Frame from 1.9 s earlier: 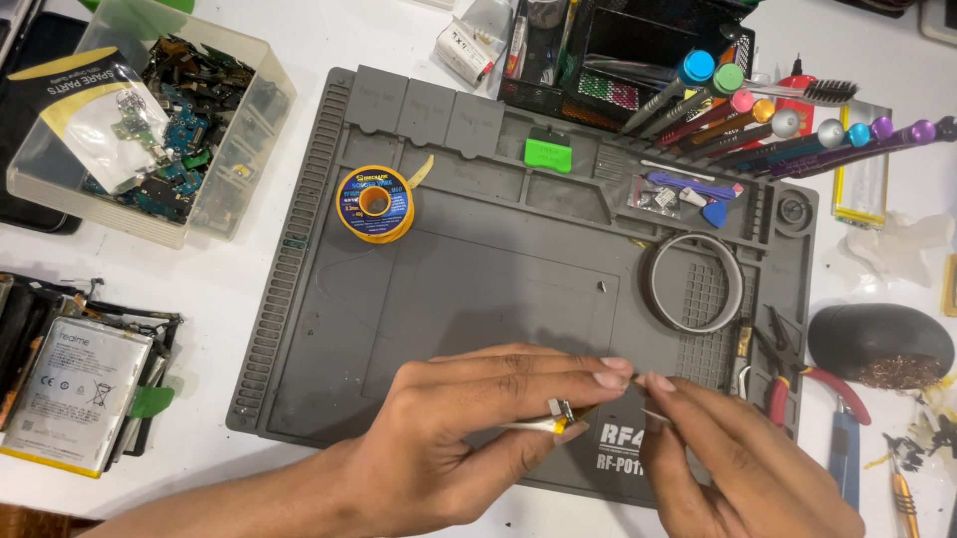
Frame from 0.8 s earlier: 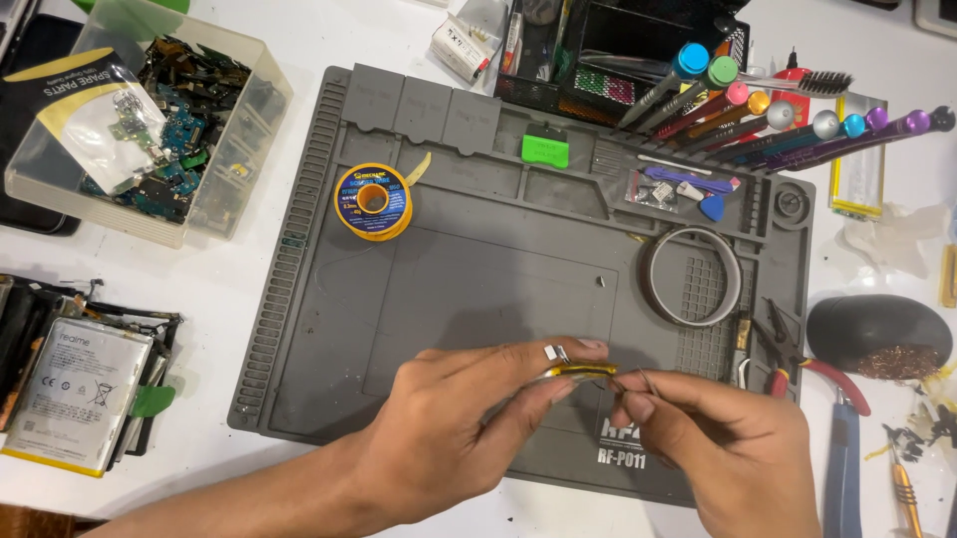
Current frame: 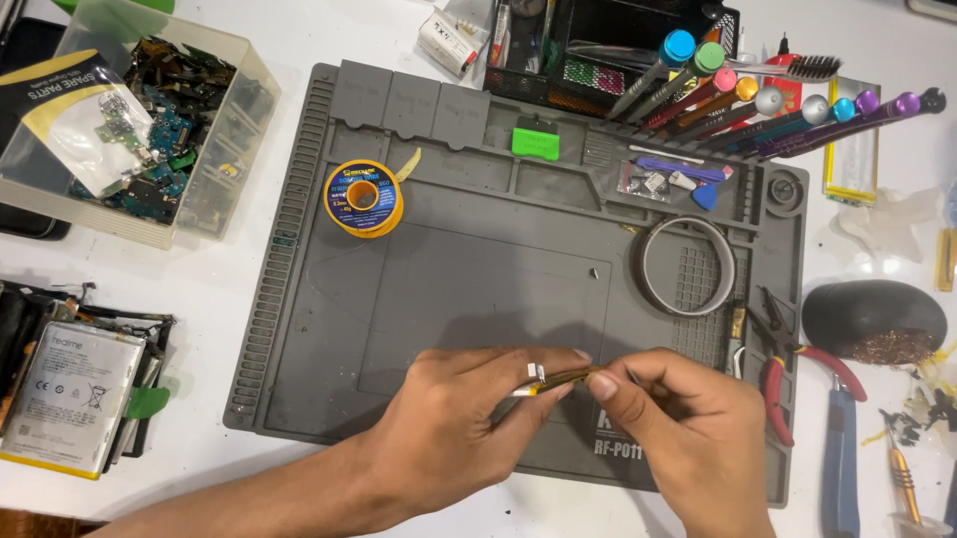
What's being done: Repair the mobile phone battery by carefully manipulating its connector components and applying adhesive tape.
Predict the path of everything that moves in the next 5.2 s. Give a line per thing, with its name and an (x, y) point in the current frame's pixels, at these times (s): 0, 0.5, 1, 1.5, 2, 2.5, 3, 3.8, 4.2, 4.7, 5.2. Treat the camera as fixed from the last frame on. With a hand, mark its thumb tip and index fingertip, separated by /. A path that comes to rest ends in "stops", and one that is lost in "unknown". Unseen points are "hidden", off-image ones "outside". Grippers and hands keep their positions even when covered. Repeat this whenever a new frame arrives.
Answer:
silver phone battery with yellow edges: (550, 384) (538, 365) (528, 351) (543, 378) (540, 374) (566, 409) (565, 455) (572, 411) (565, 358) (513, 298) (569, 363)
pointed metal tweezers: (655, 396) (633, 391) (649, 398) stops
left hand: (562, 389)/(572, 366) (577, 394)/(579, 386) (545, 365)/(566, 351) (556, 393)/(568, 392) (551, 395)/(569, 390) (563, 439)/(571, 439) (555, 474)/(541, 475) (580, 422)/(597, 406) (560, 361)/(569, 337) (515, 291)/(516, 280) (550, 356)/(569, 346)
right hand: (597, 380)/(596, 396) (633, 413)/(607, 393) (626, 339)/(640, 316) (610, 370)/(612, 366) (594, 380)/(591, 367) (641, 349)/(635, 343) (874, 297)/(832, 311) (595, 395)/(580, 389) (668, 348)/(624, 321) (560, 342)/(568, 342) outside

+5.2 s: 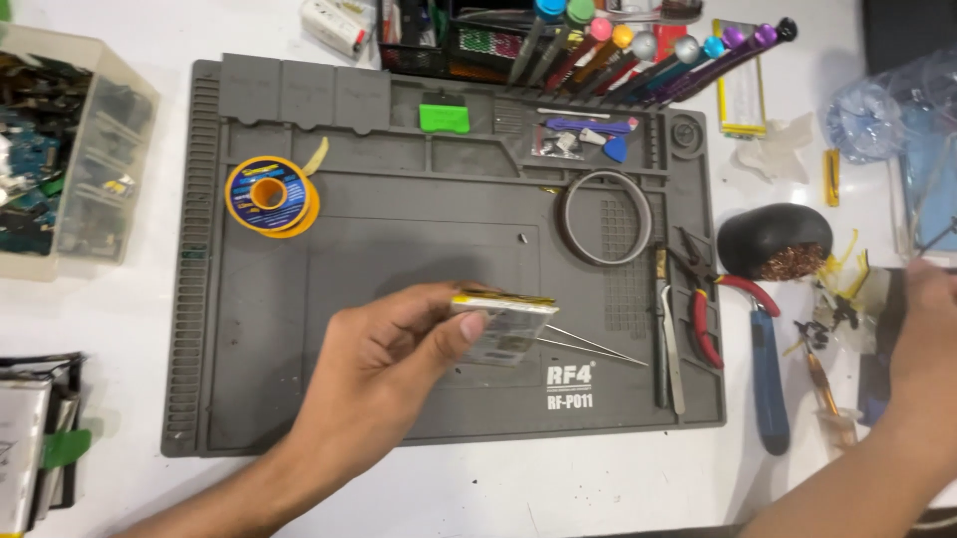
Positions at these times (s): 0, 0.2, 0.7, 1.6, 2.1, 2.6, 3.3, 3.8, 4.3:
silver phone battery with yellow edges: (501, 326) (517, 346) (546, 330) (486, 296) (506, 314) (512, 314) (512, 317) (525, 340) (529, 360)
pointed metal tweezers: (588, 345) (588, 345) (572, 337) (550, 326) (532, 337) (528, 336) (539, 370) (615, 321) (610, 313)
left hand: (479, 321)/(500, 310) (493, 341)/(507, 310) (462, 316)/(469, 263) (465, 316)/(453, 245) (482, 325)/(490, 290) (484, 328)/(495, 309) (484, 333)/(500, 313) (490, 332)/(496, 288) (458, 308)/(472, 314)
right hand: (921, 259)/(906, 290) (750, 303)/(725, 246) (570, 332)/(568, 312) (549, 340)/(559, 321) (542, 339)/(547, 310) (528, 332)/(541, 319) (536, 372)/(559, 360) (551, 337)/(579, 316) (556, 348)/(577, 331)

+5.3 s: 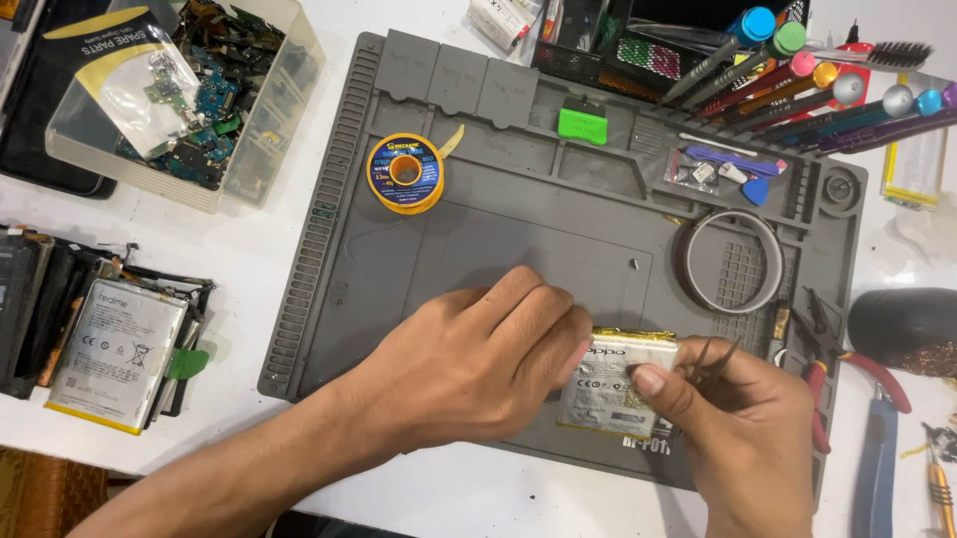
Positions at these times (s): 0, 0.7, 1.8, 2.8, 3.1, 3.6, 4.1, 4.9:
silver phone battery with yellow edges: (618, 383) (622, 382) (599, 320) (675, 333) (667, 336) (633, 302) (612, 318) (605, 334)
pointed metal tweezers: (712, 359) (708, 367) (641, 304) stops
left hand: (577, 325)/(569, 324) (594, 349)/(593, 315) (546, 277)/(541, 291) (600, 332)/(601, 333) (594, 337)/(594, 334) (576, 294)/(586, 307) (579, 299)/(583, 321) (593, 345)/(570, 359)
right hand: (641, 376)/(656, 363) (645, 366)/(648, 352) (654, 333)/(705, 275) (687, 355)/(690, 322) (686, 357)/(683, 321) (749, 342)/(713, 293) (581, 364)/(605, 359) (583, 395)/(587, 383)

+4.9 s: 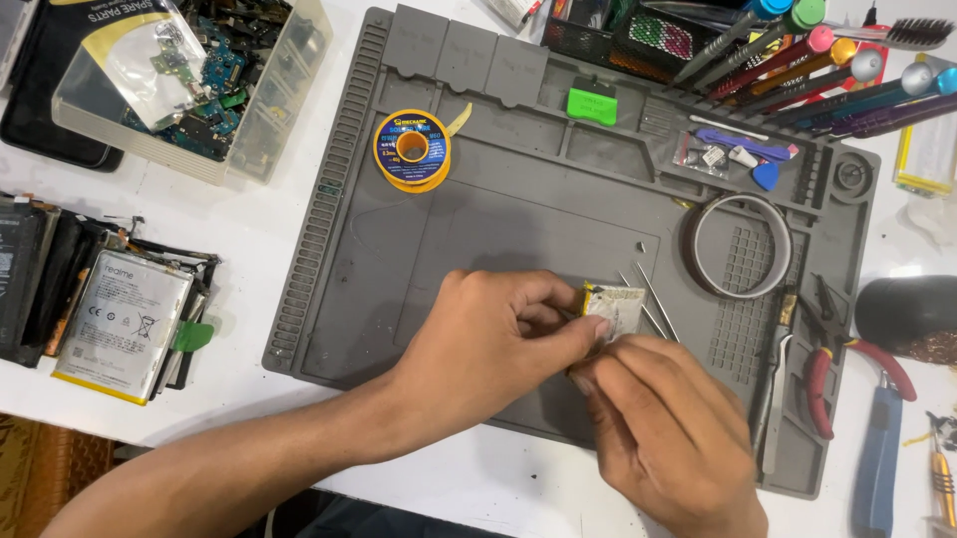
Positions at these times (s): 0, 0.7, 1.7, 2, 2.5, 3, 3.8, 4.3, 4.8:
silver phone battery with yellow edges: (613, 317) (709, 320) (713, 349) (713, 356) (719, 344) (713, 345) (713, 330) (645, 304) (651, 321)
left hand: (601, 327)/(577, 342) (620, 324)/(621, 312) (630, 379)/(574, 381) (597, 353)/(581, 354) (620, 345)/(608, 319) (598, 323)/(599, 324) (611, 357)/(610, 295) (601, 333)/(609, 307) (607, 368)/(619, 339)
right hand: (591, 376)/(594, 365) (729, 325)/(743, 297) (619, 357)/(646, 362) (605, 356)/(622, 391) (627, 349)/(643, 372) (621, 346)/(639, 377) (636, 345)/(644, 378) (670, 357)/(689, 365) (635, 345)/(638, 350)

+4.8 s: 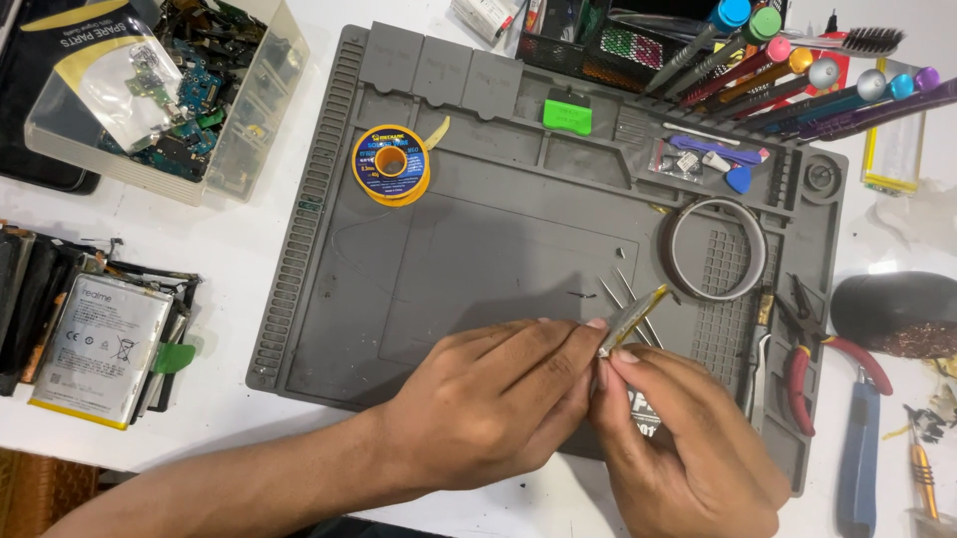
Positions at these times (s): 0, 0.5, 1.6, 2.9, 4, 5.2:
silver phone battery with yellow edges: (628, 324) (632, 337) (618, 348) (611, 338) (616, 325) (615, 324)
left hand: (585, 372)/(597, 343) (590, 385)/(605, 334) (578, 364)/(596, 350) (585, 354)/(591, 335) (602, 380)/(602, 323) (604, 379)/(601, 320)

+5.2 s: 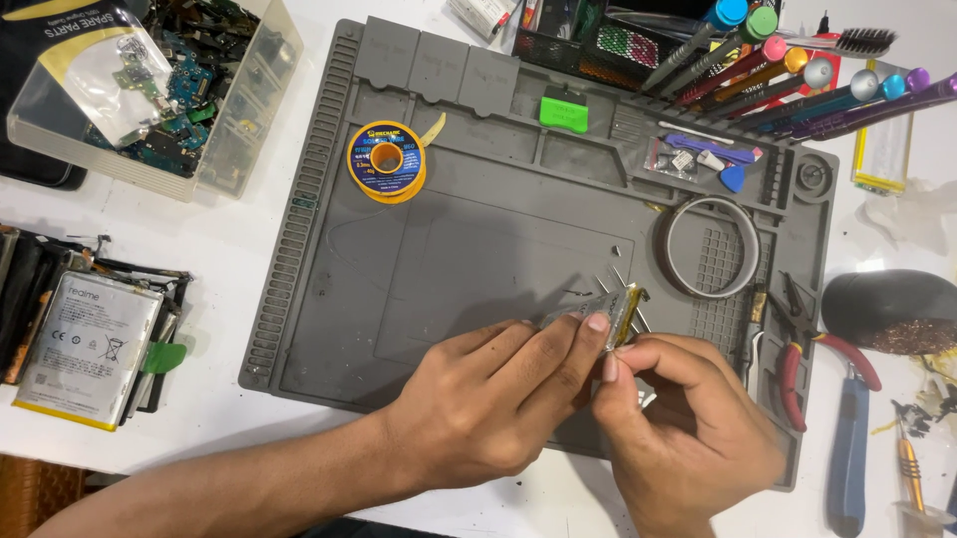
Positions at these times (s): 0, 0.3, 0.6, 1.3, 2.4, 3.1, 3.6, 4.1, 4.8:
silver phone battery with yellow edges: (610, 321) (611, 325) (619, 339) (567, 352) (566, 358) (621, 364) (619, 364) (601, 367) (603, 372)
left hand: (600, 377)/(596, 318) (600, 379)/(597, 324) (586, 351)/(595, 334) (583, 348)/(595, 323) (586, 351)/(605, 328) (576, 317)/(589, 306) (584, 338)/(583, 310) (564, 310)/(557, 322) (571, 319)/(567, 328)
right hand: (613, 349)/(620, 353) (628, 347)/(626, 355) (644, 342)/(643, 347) (616, 331)/(617, 341) (614, 326)/(622, 332) (601, 343)/(599, 330) (598, 348)/(592, 326) (584, 350)/(580, 352) (581, 357)/(576, 349)

